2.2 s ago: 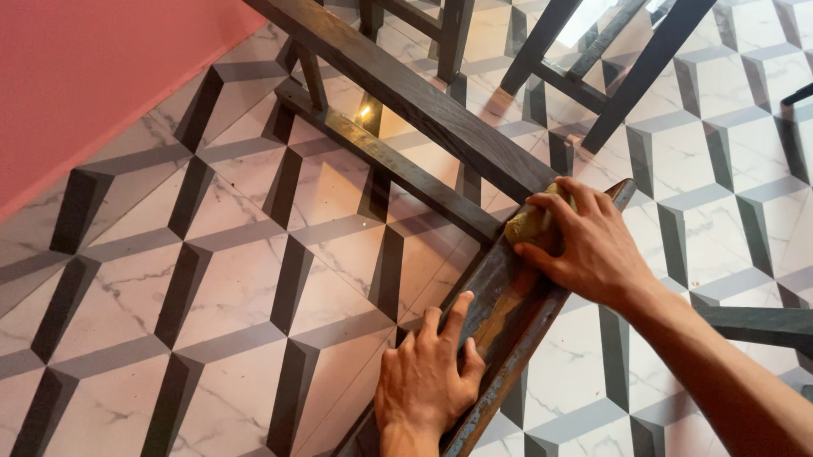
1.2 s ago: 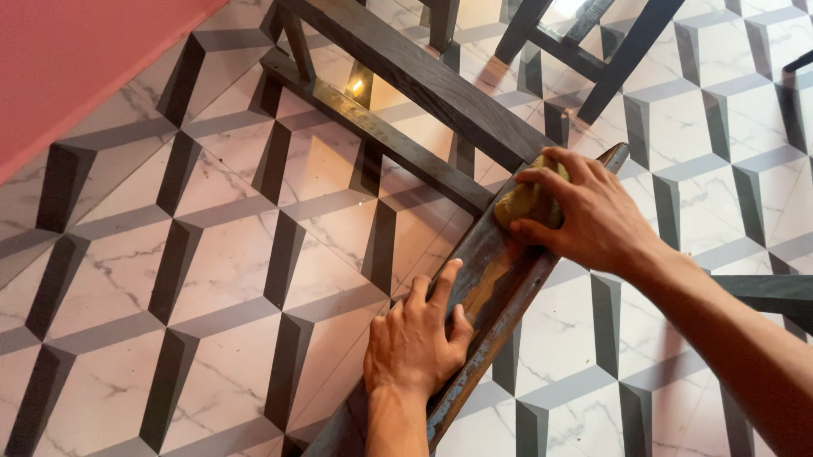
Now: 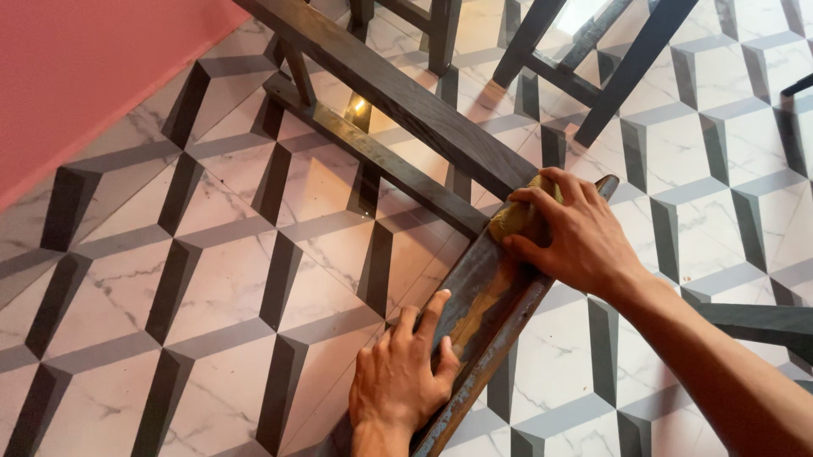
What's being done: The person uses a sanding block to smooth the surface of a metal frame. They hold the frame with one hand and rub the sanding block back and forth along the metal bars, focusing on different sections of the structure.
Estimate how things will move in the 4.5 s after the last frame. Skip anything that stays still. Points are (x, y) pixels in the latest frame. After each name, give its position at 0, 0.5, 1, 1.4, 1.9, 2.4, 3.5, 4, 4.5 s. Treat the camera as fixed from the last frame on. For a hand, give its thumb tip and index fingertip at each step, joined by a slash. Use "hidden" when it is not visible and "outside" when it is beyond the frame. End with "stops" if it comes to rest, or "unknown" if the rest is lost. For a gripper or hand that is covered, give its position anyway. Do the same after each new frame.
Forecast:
olive-yellow sanding sponge: (523, 215) (520, 207) (519, 201) (517, 201) (520, 185) (466, 138) (455, 128) (464, 137) (517, 166)
left hand: (447, 346)/(443, 287) (445, 351)/(440, 291) (448, 360)/(442, 300) (493, 278)/(476, 233) (507, 269)/(484, 214) (514, 255)/(486, 208) (502, 243)/(477, 211) (502, 243)/(478, 212) (480, 224)/(460, 213)
right hand: (510, 245)/(517, 198) (502, 231)/(517, 186) (499, 221)/(522, 180) (495, 219)/(515, 180) (497, 205)/(517, 156) (447, 160)/(453, 113) (446, 158)/(439, 106) (456, 164)/(454, 117) (504, 182)/(516, 139)

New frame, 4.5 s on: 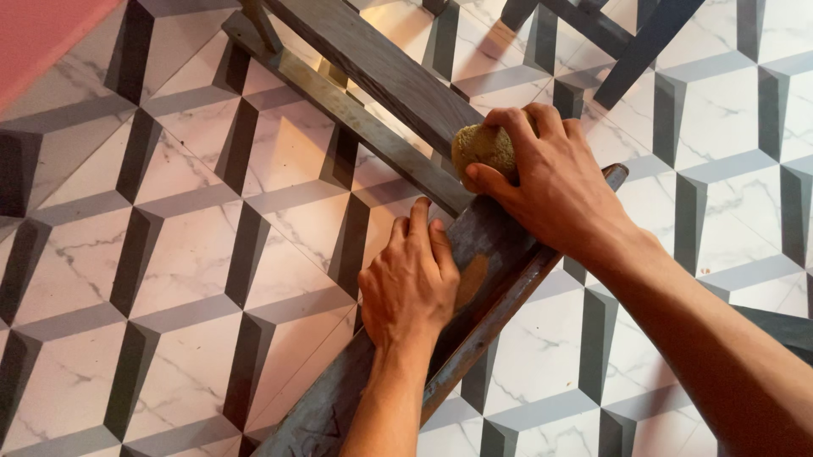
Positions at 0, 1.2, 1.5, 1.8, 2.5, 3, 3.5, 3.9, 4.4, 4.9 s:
olive-yellow sanding sponge: (488, 151) (514, 173) (469, 136) (417, 93) (523, 178) (470, 136) (422, 98) (491, 156) (423, 107) (450, 132)
left hand: (438, 221)/(421, 203) (438, 222)/(418, 197) (438, 221)/(416, 197) (439, 220)/(418, 195) (441, 221)/(417, 193) (437, 216)/(414, 192) (436, 217)/(412, 191) (442, 218)/(415, 186) stops
right hand: (470, 172)/(491, 116) (500, 194)/(502, 142) (454, 160)/(464, 109) (399, 115)/(406, 66) (515, 199)/(516, 147) (459, 152)/(462, 105) (413, 115)/(415, 68) (483, 177)/(481, 128) (414, 129)/(399, 74) (441, 151)/(434, 107)

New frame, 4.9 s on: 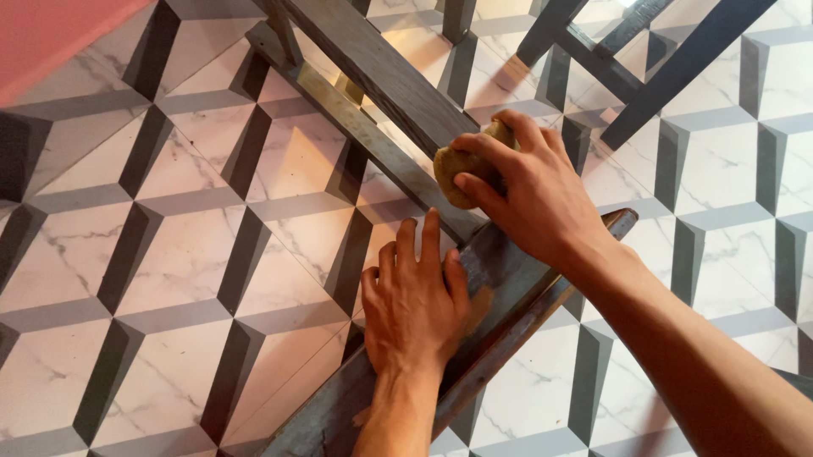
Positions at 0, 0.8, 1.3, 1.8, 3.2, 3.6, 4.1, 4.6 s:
olive-yellow sanding sponge: (470, 166) (461, 156) (479, 169) (527, 224) (519, 205) (511, 208) (441, 130) (498, 203)
right hand: (459, 184)/(457, 140) (456, 165)/(449, 124) (476, 179)/(470, 143) (520, 227)/(520, 192) (518, 209)/(518, 174) (503, 208)/(503, 179) (428, 125)/(428, 99) (492, 202)/(494, 176)

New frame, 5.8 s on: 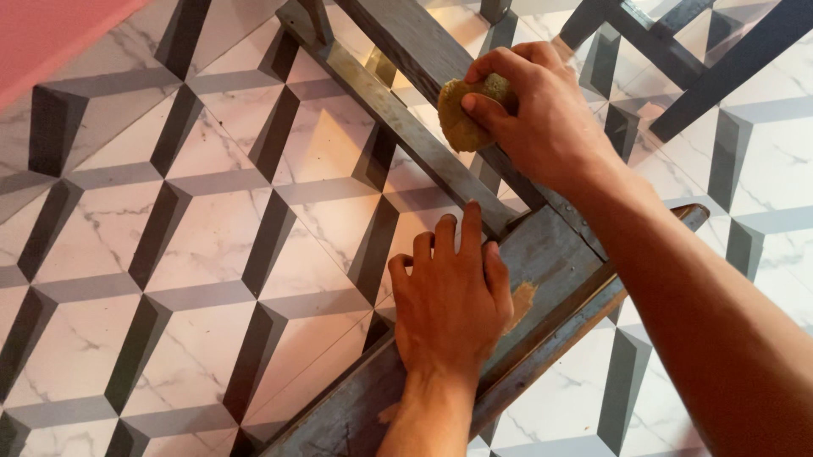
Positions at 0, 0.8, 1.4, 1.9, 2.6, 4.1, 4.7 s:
olive-yellow sanding sponge: (475, 110) (558, 192) (471, 111) (534, 168) (523, 126) (532, 94) (491, 87)
left hand: (493, 247)/(469, 207) (493, 250)/(469, 206) (497, 243)/(468, 204) (498, 245)/(470, 206) (516, 241)/(489, 239) (479, 209)/(455, 194) (482, 238)/(450, 229)
right hand: (465, 99)/(470, 75) (550, 184)/(556, 160) (461, 96)/(466, 77) (527, 166)/(531, 138) (518, 115)/(520, 91) (508, 138)/(513, 70) (476, 133)/(467, 73)

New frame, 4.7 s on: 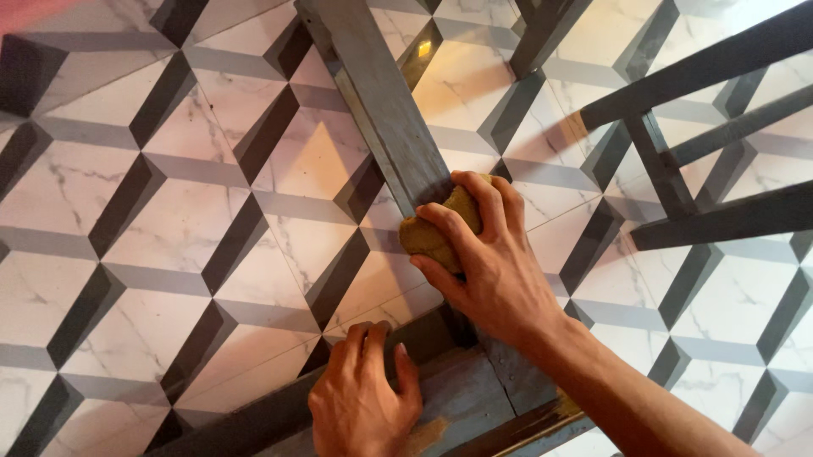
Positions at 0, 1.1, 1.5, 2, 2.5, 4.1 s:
olive-yellow sanding sponge: (442, 230) (412, 60) (414, 93) (378, 27) outside (345, 2)
left hand: (401, 347)/(382, 322) (478, 168)/(399, 136) (474, 162)/(399, 134) (471, 179)/(395, 150) (469, 177)/(395, 153) (463, 163)/(387, 136)
right hand: (415, 266)/(423, 211) (414, 100)/(384, 23) (417, 145)/(394, 70) (382, 77)/outside (354, 20)/outside (340, 26)/outside

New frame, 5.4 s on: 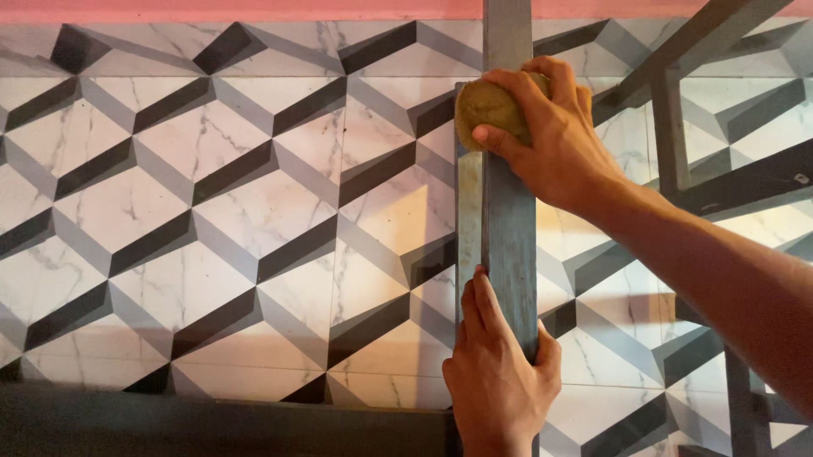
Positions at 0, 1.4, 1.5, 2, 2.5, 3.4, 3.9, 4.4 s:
olive-yellow sanding sponge: (498, 113) (501, 135) (502, 132) (502, 211) (505, 223) (521, 186) (766, 238) outside
left hand: (537, 325)/(474, 270) (541, 325)/(477, 267) (542, 327)/(477, 270) (550, 336)/(480, 268) (553, 337)/(483, 269) (547, 323)/(484, 266) (812, 320)/(698, 227) outside
right hand: (479, 140)/(488, 80) (486, 161)/(498, 99) (487, 158)/(502, 96) (482, 238)/(503, 184) (481, 243)/(502, 186) (502, 205)/(525, 151) outside/(769, 212) outside

